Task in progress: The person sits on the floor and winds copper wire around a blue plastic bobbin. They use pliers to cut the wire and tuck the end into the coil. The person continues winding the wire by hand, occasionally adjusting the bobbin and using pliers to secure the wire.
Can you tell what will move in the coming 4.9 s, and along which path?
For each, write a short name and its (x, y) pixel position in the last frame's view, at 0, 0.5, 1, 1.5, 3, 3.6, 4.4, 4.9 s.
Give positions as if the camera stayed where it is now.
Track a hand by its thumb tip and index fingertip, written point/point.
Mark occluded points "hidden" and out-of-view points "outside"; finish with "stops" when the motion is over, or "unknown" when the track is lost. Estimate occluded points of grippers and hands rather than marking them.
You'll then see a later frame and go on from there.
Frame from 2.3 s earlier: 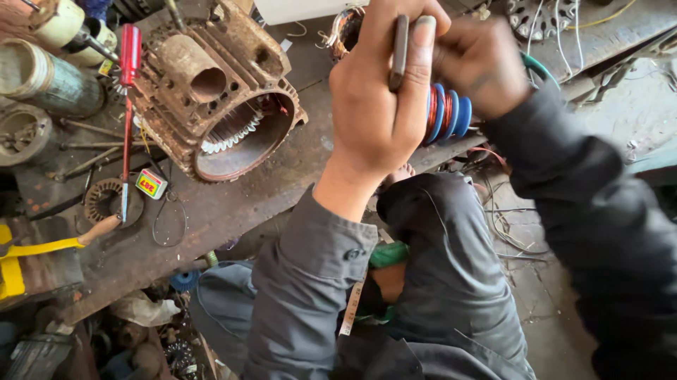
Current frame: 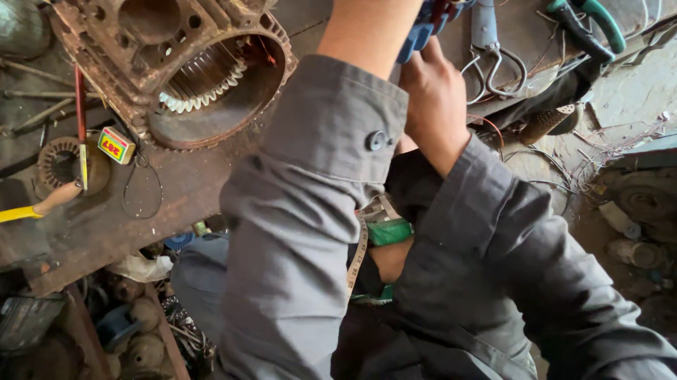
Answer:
blue stepped plastic bobbin on a metal bar: hidden hidden (517, 79) (517, 165) (527, 128) (506, 103) (485, 77) (494, 121)
copper wire: (440, 15) (461, 17) (502, 68) (487, 127) hidden (489, 89) (463, 60) (456, 74)
right hand: (390, 71)/(396, 55) (433, 119)/(435, 106) (549, 199)/(524, 181) (487, 52)/(458, 53) unknown

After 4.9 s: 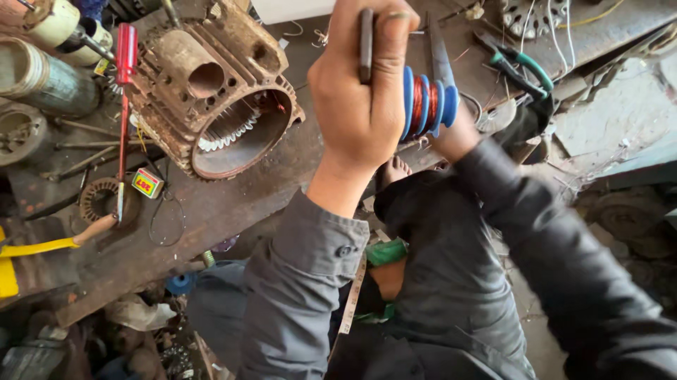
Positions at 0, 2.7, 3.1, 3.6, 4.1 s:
blue stepped plastic bobbin on a metal bar: (426, 106) hidden hidden (421, 107) (417, 74)
copper wire: (424, 104) (408, 66) (440, 62) (424, 113) (413, 75)
right hand: (409, 115)/(408, 111) (408, 177)/(399, 179) (471, 177)/(464, 178) (412, 95)/(404, 92) (412, 180)/(411, 172)

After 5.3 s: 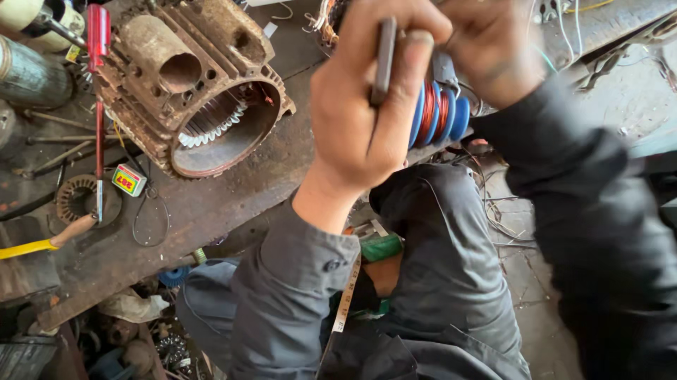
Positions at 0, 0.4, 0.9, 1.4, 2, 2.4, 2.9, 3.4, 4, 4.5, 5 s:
blue stepped plastic bobbin on a metal bar: (438, 114) (455, 103) (416, 51) (397, 96) (391, 63) (431, 90) (414, 62) (471, 138) (395, 74) (345, 127) (431, 247)
copper wire: (435, 113) (444, 101) (407, 52) (401, 102) (391, 66) (426, 88) (406, 62) (455, 139) (388, 72) (340, 109) (434, 240)
left hand: (417, 38)/(424, 28) (451, 8)/(434, 29) outside/(360, 9) (343, 7)/(349, 28) outside (385, 10)/outside outside/(348, 28) (464, 71)/(474, 53) (323, 10)/(319, 48) (210, 57)/(209, 51) (366, 170)/(359, 152)
right hand: (430, 40)/(425, 39) (434, 89)/(415, 83) (406, 158)/(407, 145) (402, 80)/(388, 82) (398, 204)/(395, 190) (403, 76)/(395, 63) (401, 156)/(400, 147) (405, 66)/(404, 51) (394, 130)/(395, 107) (390, 171)/(379, 148) (464, 308)/(456, 279)

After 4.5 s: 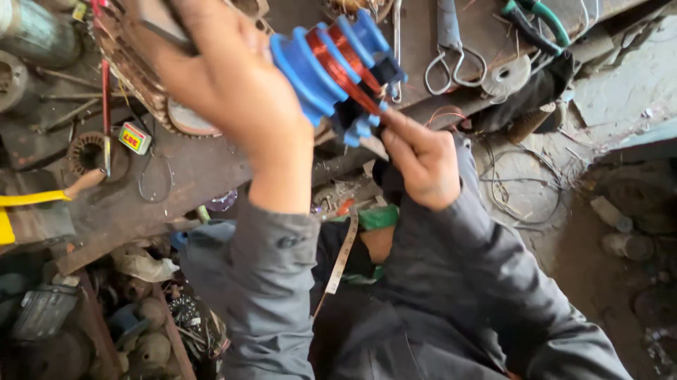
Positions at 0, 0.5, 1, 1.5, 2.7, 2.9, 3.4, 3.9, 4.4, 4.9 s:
blue stepped plastic bobbin on a metal bar: (338, 74) (429, 213) (430, 200) (428, 196) (440, 191) (449, 196) (452, 194) (451, 198) (451, 199) (449, 203)
copper wire: (341, 65) (433, 208) (438, 204) (436, 196) (443, 185) (451, 190) (458, 192) (452, 195) stops
green-handled pliers: (530, 19) (530, 19) (530, 19) (530, 19) (530, 19) (530, 19) (509, 5) (515, 5) stops
white binding string: (586, 15) (586, 15) (586, 15) (586, 15) (586, 15) (586, 15) (586, 15) (586, 15) (611, 12) (620, 94)
left hand: outside (367, 132)/(362, 116) (433, 207)/(382, 175) (440, 218)/(435, 206) (442, 215)/(441, 208) (450, 214)/(450, 207) (457, 215)/(455, 210) (451, 220)/(450, 209) (452, 221)/(449, 212) (448, 221)/(445, 214)
right hand: (390, 133)/(380, 109) (458, 274)/(453, 247) (459, 272)/(456, 240) (463, 273)/(461, 259) (488, 104)/(490, 93) (532, 68)/(538, 57) (508, 46)/(514, 35) (616, 27)/(621, 14) (570, 75)/(561, 80) (621, 191)/(612, 179)

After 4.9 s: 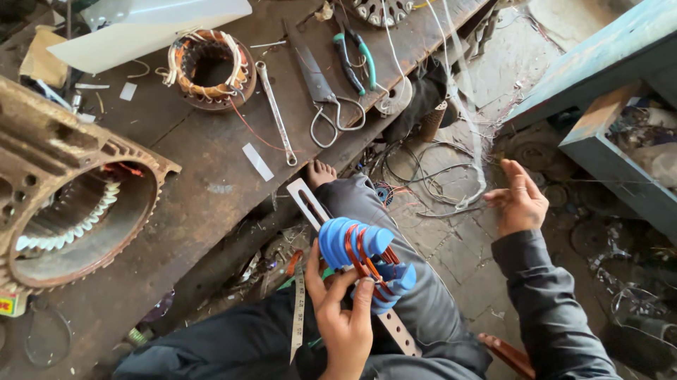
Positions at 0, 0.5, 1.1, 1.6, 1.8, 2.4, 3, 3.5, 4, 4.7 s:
blue stepped plastic bobbin on a metal bar: (364, 259) (362, 254) (358, 258) (363, 258) (364, 253) (368, 250) (374, 251) (378, 253) (379, 244) (378, 240)
copper wire: (362, 253) (357, 250) (348, 253) (357, 252) (357, 248) (361, 244) (368, 245) (374, 248) (382, 239) (385, 232)
white binding string: (468, 111) (442, 49) (495, 26) (480, 125) (439, 48) (440, 64) (426, 227) (414, 266) (342, 273) (369, 219)
left hand: (368, 279)/(364, 270) (360, 278)/(350, 267) (354, 283)/(355, 271) (361, 278)/(369, 269) (360, 274)/(367, 266) (365, 272)/(371, 264) (372, 273)/(380, 264) (380, 272)/(387, 260) (391, 264)/(394, 259) (394, 259)/(391, 245)
right hand: (519, 173)/(509, 163) (470, 31)/(468, 24) (527, 59)/(527, 61) (540, 140)/(554, 133) (473, 84)/(477, 75) (509, 112)/(499, 119) (559, 257)/(548, 267) outside (433, 285)/(430, 282) (455, 241)/(461, 236)

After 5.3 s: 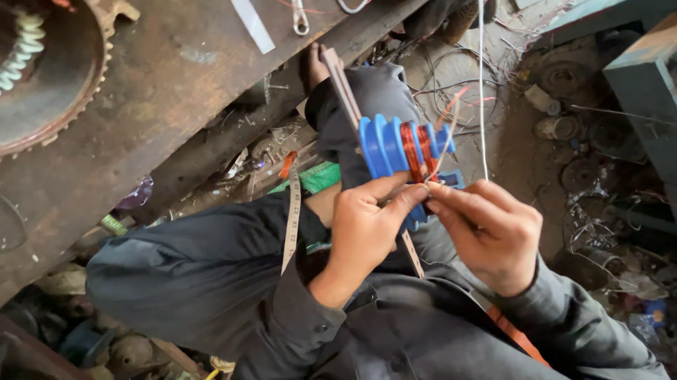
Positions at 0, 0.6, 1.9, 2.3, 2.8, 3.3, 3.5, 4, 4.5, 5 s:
white binding string: (482, 121) (516, 132) (481, 126) (487, 125) (483, 127) (476, 126) (476, 122) (461, 118) (457, 116) (446, 114)
left hand: (421, 188)/(423, 174) (423, 188)/(430, 181) (419, 189)/(422, 175) (420, 189)/(417, 171) (419, 189)/(413, 170) (423, 187)/(415, 168) (422, 192)/(415, 178) (411, 186)/(416, 178) (406, 186)/(406, 175) (409, 185)/(409, 170)
right hand: (434, 201)/(437, 182) (443, 220)/(447, 197) (453, 205)/(456, 186) (457, 198)/(465, 181) (467, 202)/(472, 200) (436, 192)/(438, 188) (433, 196)/(433, 183) (432, 191)/(431, 177) (431, 188)/(429, 176) (432, 181)/(437, 178)

